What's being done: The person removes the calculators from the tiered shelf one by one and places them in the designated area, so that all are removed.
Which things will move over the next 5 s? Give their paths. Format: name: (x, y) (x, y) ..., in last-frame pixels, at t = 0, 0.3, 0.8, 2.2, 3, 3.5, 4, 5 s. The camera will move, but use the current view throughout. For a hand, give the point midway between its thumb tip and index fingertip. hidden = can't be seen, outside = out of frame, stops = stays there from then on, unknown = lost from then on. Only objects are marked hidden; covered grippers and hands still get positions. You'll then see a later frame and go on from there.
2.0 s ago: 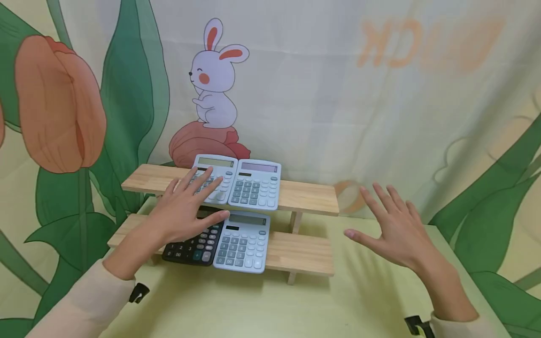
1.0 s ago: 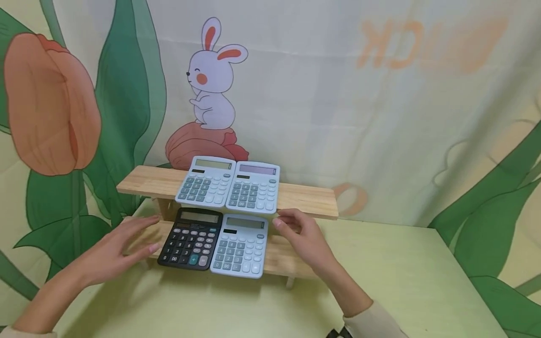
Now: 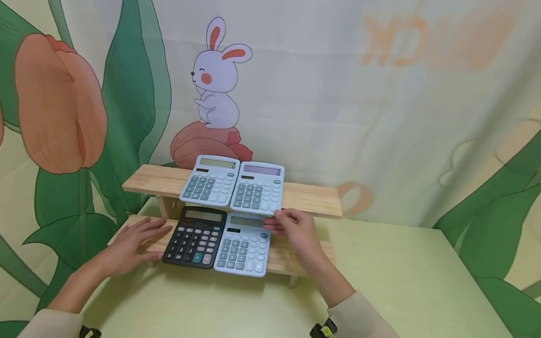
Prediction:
light blue calculator: (258, 188) (263, 196) (263, 197) (373, 220) (365, 246) (363, 247) stops
right hand: (273, 210) (278, 218) (278, 211) (379, 230) (374, 251) (372, 252) (374, 253) (373, 257)

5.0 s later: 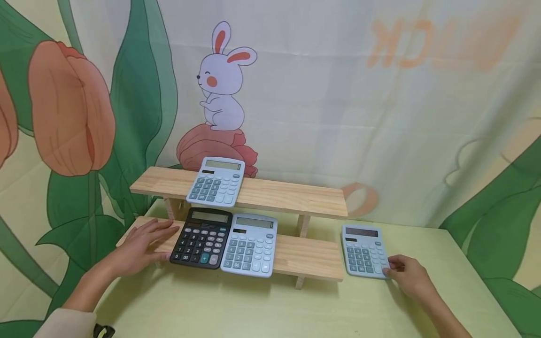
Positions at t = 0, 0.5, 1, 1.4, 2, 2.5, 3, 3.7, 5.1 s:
light blue calculator: (216, 182) (216, 182) (216, 182) (216, 182) (216, 182) (216, 182) (229, 192) (236, 197) (265, 190)
right hand: (378, 257) (362, 240) (274, 243) (231, 226) (230, 204) (231, 201) (248, 209) (254, 208) (283, 202)

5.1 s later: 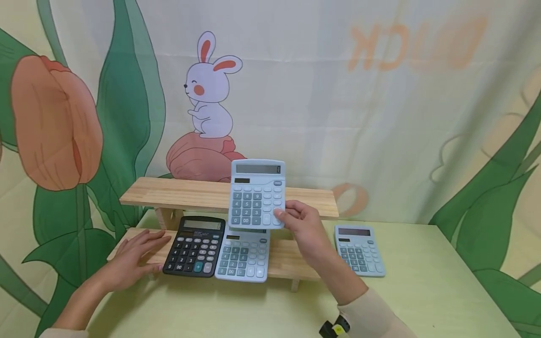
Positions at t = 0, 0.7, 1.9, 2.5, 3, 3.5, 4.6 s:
light blue calculator: (257, 194) (331, 194) (410, 233) (405, 250) stops
right hand: (275, 205) (342, 206) (415, 238) (415, 249) stops

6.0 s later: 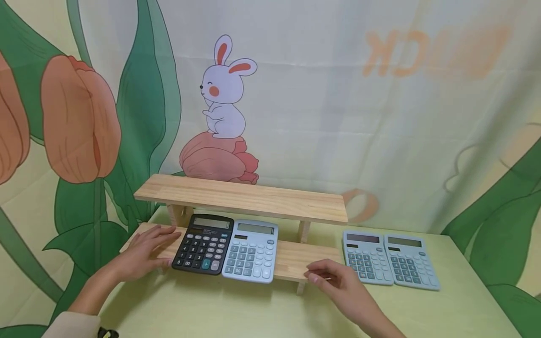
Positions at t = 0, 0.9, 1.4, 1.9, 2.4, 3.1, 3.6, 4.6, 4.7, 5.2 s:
light blue calculator: (251, 251) (250, 250) (252, 254) (257, 265) (256, 266) (275, 261) (353, 263) (379, 296) (382, 299) (382, 300)
right hand: (305, 263) (262, 274) (264, 277) (271, 286) (270, 270) (290, 265) (362, 266) unknown

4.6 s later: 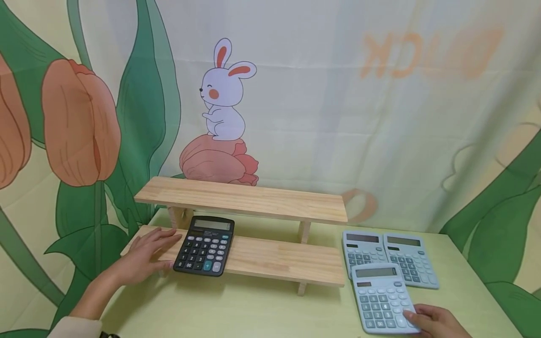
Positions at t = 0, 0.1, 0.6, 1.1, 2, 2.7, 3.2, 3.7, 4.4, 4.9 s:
black calculator: (205, 246) (205, 246) (205, 246) (205, 246) (205, 246) (205, 246) (204, 246) (211, 250) (230, 269) (230, 270)

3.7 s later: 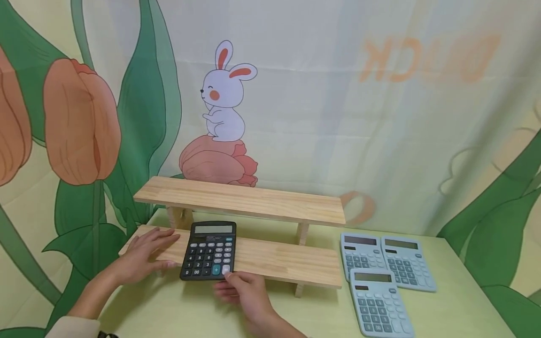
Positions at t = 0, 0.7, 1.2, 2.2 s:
black calculator: (209, 251) (228, 269) (228, 271) (310, 267)
right hand: (226, 268) (244, 292) (244, 272) (316, 262)

